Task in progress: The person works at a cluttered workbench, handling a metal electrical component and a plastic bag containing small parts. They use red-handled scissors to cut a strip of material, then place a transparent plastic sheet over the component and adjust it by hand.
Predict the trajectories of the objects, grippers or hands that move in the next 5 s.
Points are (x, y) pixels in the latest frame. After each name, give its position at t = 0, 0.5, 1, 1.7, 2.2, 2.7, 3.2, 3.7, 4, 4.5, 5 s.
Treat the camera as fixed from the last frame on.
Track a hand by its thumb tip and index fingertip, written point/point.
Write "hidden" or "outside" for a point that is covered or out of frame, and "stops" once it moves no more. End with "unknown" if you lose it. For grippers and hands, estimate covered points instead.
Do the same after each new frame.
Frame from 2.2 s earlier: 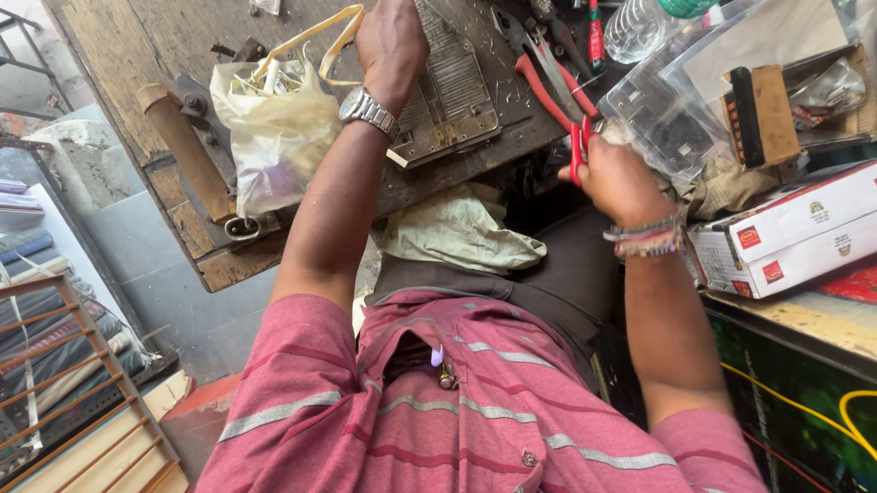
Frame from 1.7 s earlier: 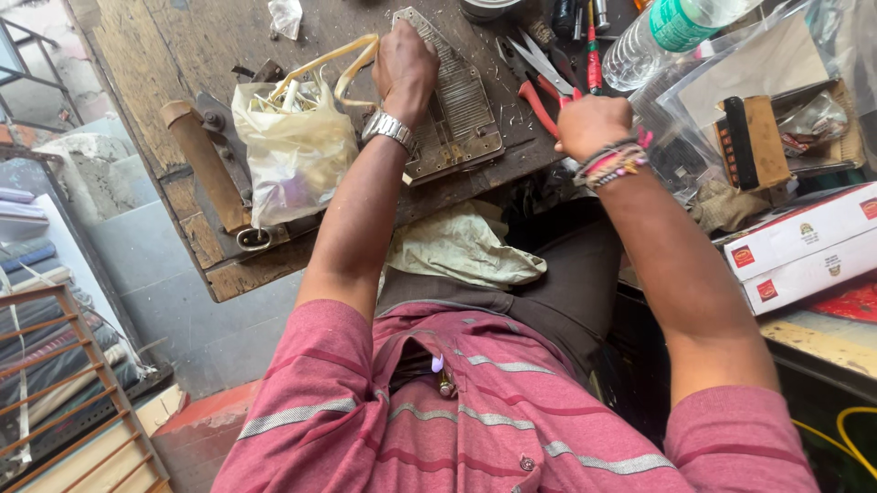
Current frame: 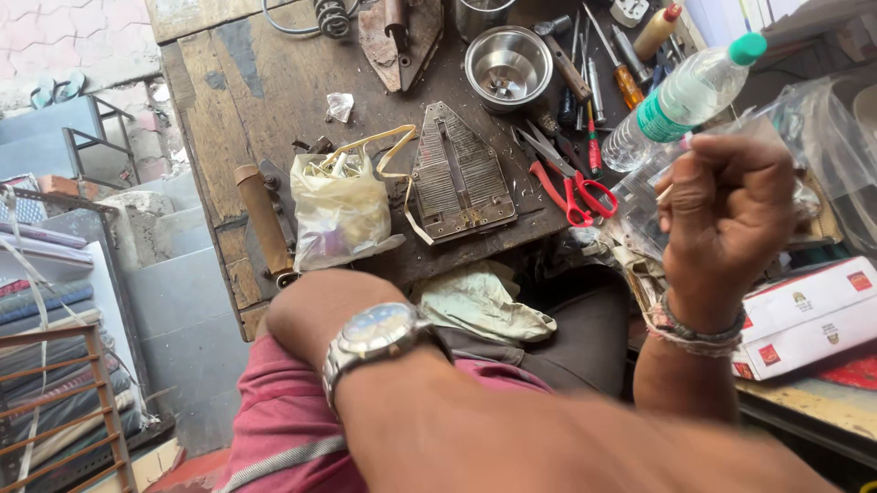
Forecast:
short cream sleeving piece: (667, 192) (641, 199) (619, 205) (476, 207) (471, 215) hidden hidden hidden hidden hidden hidden
right hand: (683, 156)/(705, 150) (675, 200)/(689, 193) (623, 202)/(633, 195) (484, 206)/(485, 196) (477, 216)/(477, 207) (473, 224)/(465, 219) (467, 229)/(469, 222) (475, 232)/(468, 206) (489, 229)/(482, 210) stops

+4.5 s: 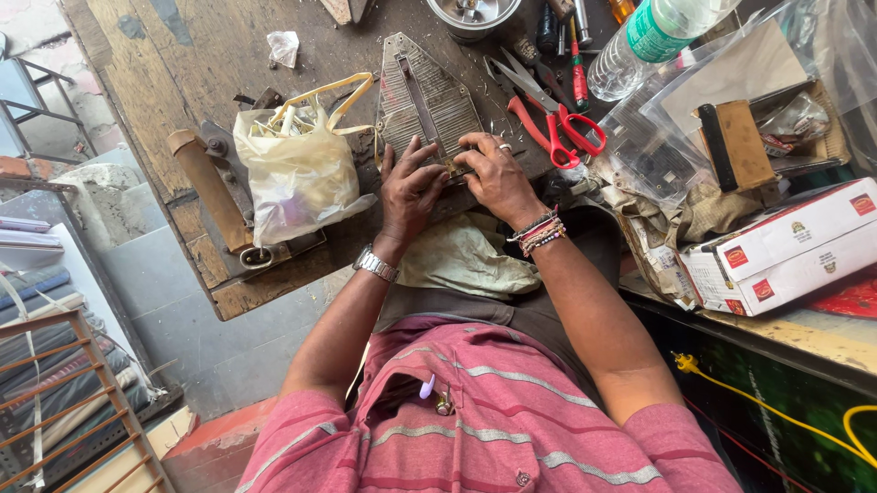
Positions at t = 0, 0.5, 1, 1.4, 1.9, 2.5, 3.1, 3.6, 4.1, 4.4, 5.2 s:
red-handled scissors: (556, 110) (556, 110) (556, 110) (552, 106) (561, 110) (505, 186) (503, 179) (509, 173) (509, 171) (507, 171) (522, 156)
short cream sleeving piece: hidden hidden hidden (440, 169) (400, 137) (490, 133) (496, 132) (504, 136) (507, 138) (508, 135) (510, 127)
left hand: (446, 177)/(445, 170) (445, 177)/(445, 170) (444, 182)/(443, 175) (444, 177)/(443, 172) (408, 144)/(408, 142) (477, 128)/(487, 132) (481, 126)/(490, 129) (499, 130)/(505, 134) (500, 132)/(506, 136) (499, 133)/(505, 135) (502, 126)/(507, 129)
right hand: (468, 178)/(459, 160) (467, 177)/(458, 162) (464, 180)/(457, 160) (564, 149)/(570, 129) (566, 156)/(578, 118) (509, 249)/(501, 200) (496, 237)/(502, 192) (500, 229)/(505, 185) (499, 228)/(506, 185) (496, 228)/(505, 186) (508, 209)/(516, 172)

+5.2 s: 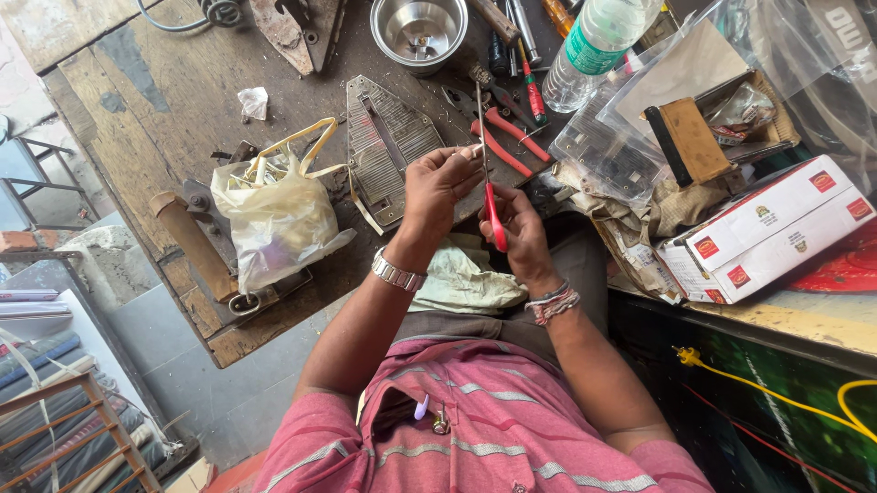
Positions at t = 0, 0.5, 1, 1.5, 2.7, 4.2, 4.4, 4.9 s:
red-handled scissors: (488, 175) (478, 185) (506, 157) (501, 121) (498, 125) (513, 143) (501, 194) (444, 271)
long cream sleeving strip: (318, 144) (318, 144) (318, 144) (318, 144) (318, 144) (318, 144) (320, 148) (316, 168)
left hand: (467, 149)/(473, 151) (457, 150)/(462, 154) (420, 159)/(423, 155) (401, 197)/(401, 189) (417, 205)/(413, 183) (376, 233)/(373, 222) (369, 220)/(368, 222) (372, 193)/(377, 188)
right hand: (483, 227)/(488, 190) (482, 237)/(484, 194) (500, 196)/(521, 173) (500, 154)/(500, 125) (447, 206)/(443, 185) (507, 188)/(525, 154) (513, 247)/(520, 202) (471, 313)/(453, 270)

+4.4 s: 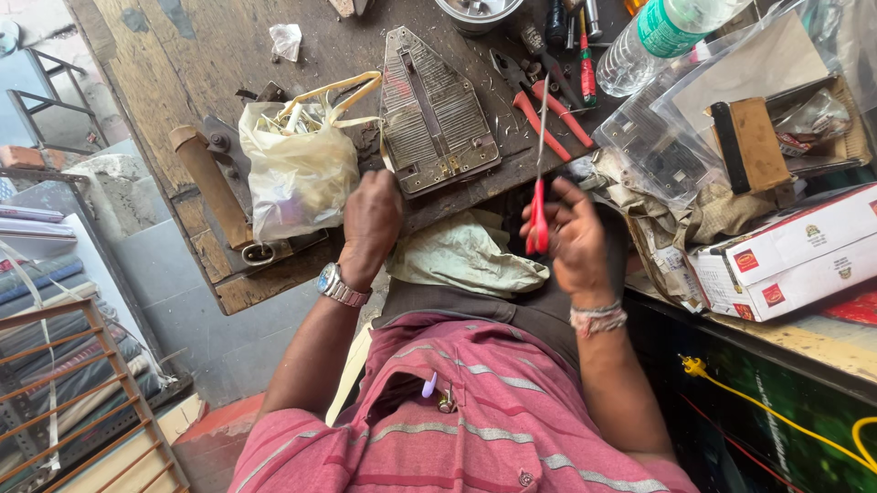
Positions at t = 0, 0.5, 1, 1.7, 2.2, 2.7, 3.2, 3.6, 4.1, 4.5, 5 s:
red-handled scissors: (539, 175) (465, 248) (454, 206) (452, 200) (436, 194) (402, 179) (571, 120) (572, 99) stops
long cream sleeving strip: (355, 100) (349, 121) (354, 132) (356, 136) (346, 125) (343, 94) (347, 119) stops
short cream sleeving piece: hidden hidden hidden hidden hidden hidden (418, 155) (439, 161) (452, 163) (459, 168) (455, 170)
left hand: (391, 184)/(390, 186) (400, 156)/(405, 151) (410, 157)/(419, 162) (424, 165)/(426, 171) (407, 160)/(409, 163) (374, 158)/(377, 160) (411, 159)/(412, 149) (426, 166)/(435, 153) (455, 180)/(450, 157) (455, 178)/(453, 166) (447, 179)/(446, 167)
right hand: (541, 233)/(553, 186) (486, 294)/(472, 248) (468, 257)/(460, 208) (467, 250)/(455, 203) (450, 245)/(442, 196) (423, 233)/(411, 184) (548, 160)/(570, 146) (493, 149)/(488, 127) (468, 159)/(466, 150) (470, 162)/(463, 157) (462, 170)/(460, 164)

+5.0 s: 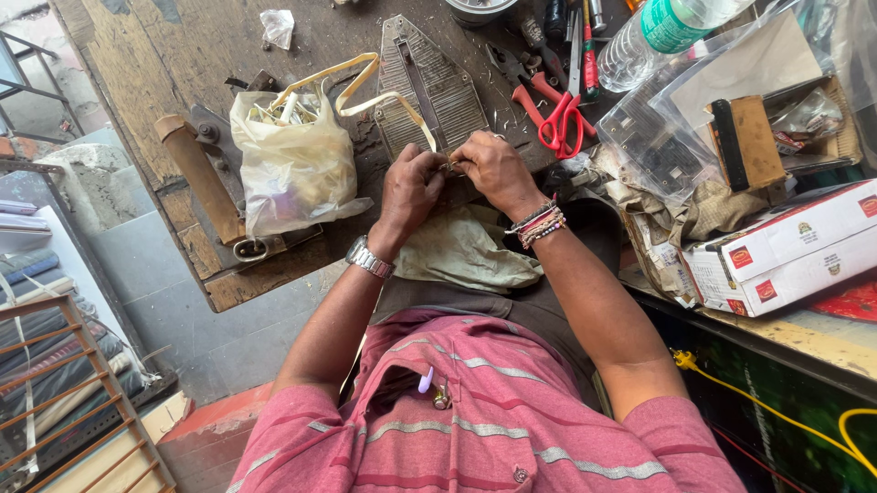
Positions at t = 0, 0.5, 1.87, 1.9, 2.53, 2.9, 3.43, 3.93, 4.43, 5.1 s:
plastic bag of sleeving pieces: (293, 162) (293, 162) (347, 155) (358, 164) (356, 195) (367, 202) (359, 184) (414, 257) (458, 270) (521, 45)
left hand: (443, 173)/(442, 161) (432, 171)/(431, 163) (326, 177)/(340, 147) (336, 188)/(352, 158) (327, 157)/(304, 147) (334, 156)/(328, 158) (320, 159)/(319, 159) (381, 232)/(383, 222) (428, 256)/(435, 250) (365, 161)/(339, 135)
right hand: (458, 164)/(457, 158) (467, 168)/(464, 151) (462, 241)/(464, 216) (457, 239)/(459, 209) (417, 188)/(398, 180) (387, 165)/(391, 157) (355, 242)/(352, 216) (422, 295)/(413, 270) (413, 302)/(418, 268) (539, 110)/(547, 109)

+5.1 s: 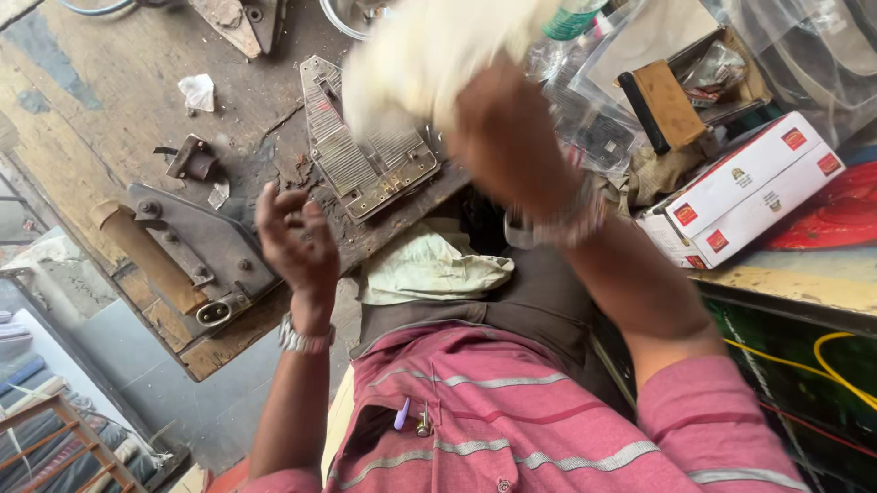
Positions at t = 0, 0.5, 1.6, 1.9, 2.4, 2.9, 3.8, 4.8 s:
black and brown cardboard box: (691, 90) (691, 90) (718, 98) (737, 91) stops
clear plastic packets: (592, 110) (592, 110) (592, 110) (585, 98) (627, 83) (614, 89) (599, 109) (599, 109)
translucent iron-shaped mica sheet: hidden hidden hidden hidden (562, 125) (561, 125) (522, 170) (381, 236)
crumpled beige rag: (655, 170) (655, 170) (655, 170) (655, 170) (655, 170) (655, 170) (500, 239) (532, 295)
white paper with red print: hidden hidden hidden hidden (571, 126) (555, 128) (556, 176) (558, 201)
left hand: (310, 202)/(277, 183) (385, 218)/(343, 174) (379, 212)/(337, 182) (494, 213)/(491, 187) (559, 143)/(552, 155) (566, 154)/(565, 164) (459, 192)/(461, 195) (263, 262)/(270, 256)
right hand: (458, 120)/(465, 117) (482, 24)/(486, 28) (665, 133)/(713, 90) (540, 144)/(574, 89) (596, 110)/(618, 83) (602, 107)/(607, 57) (507, 260)/(513, 237) (575, 353)/(552, 321)

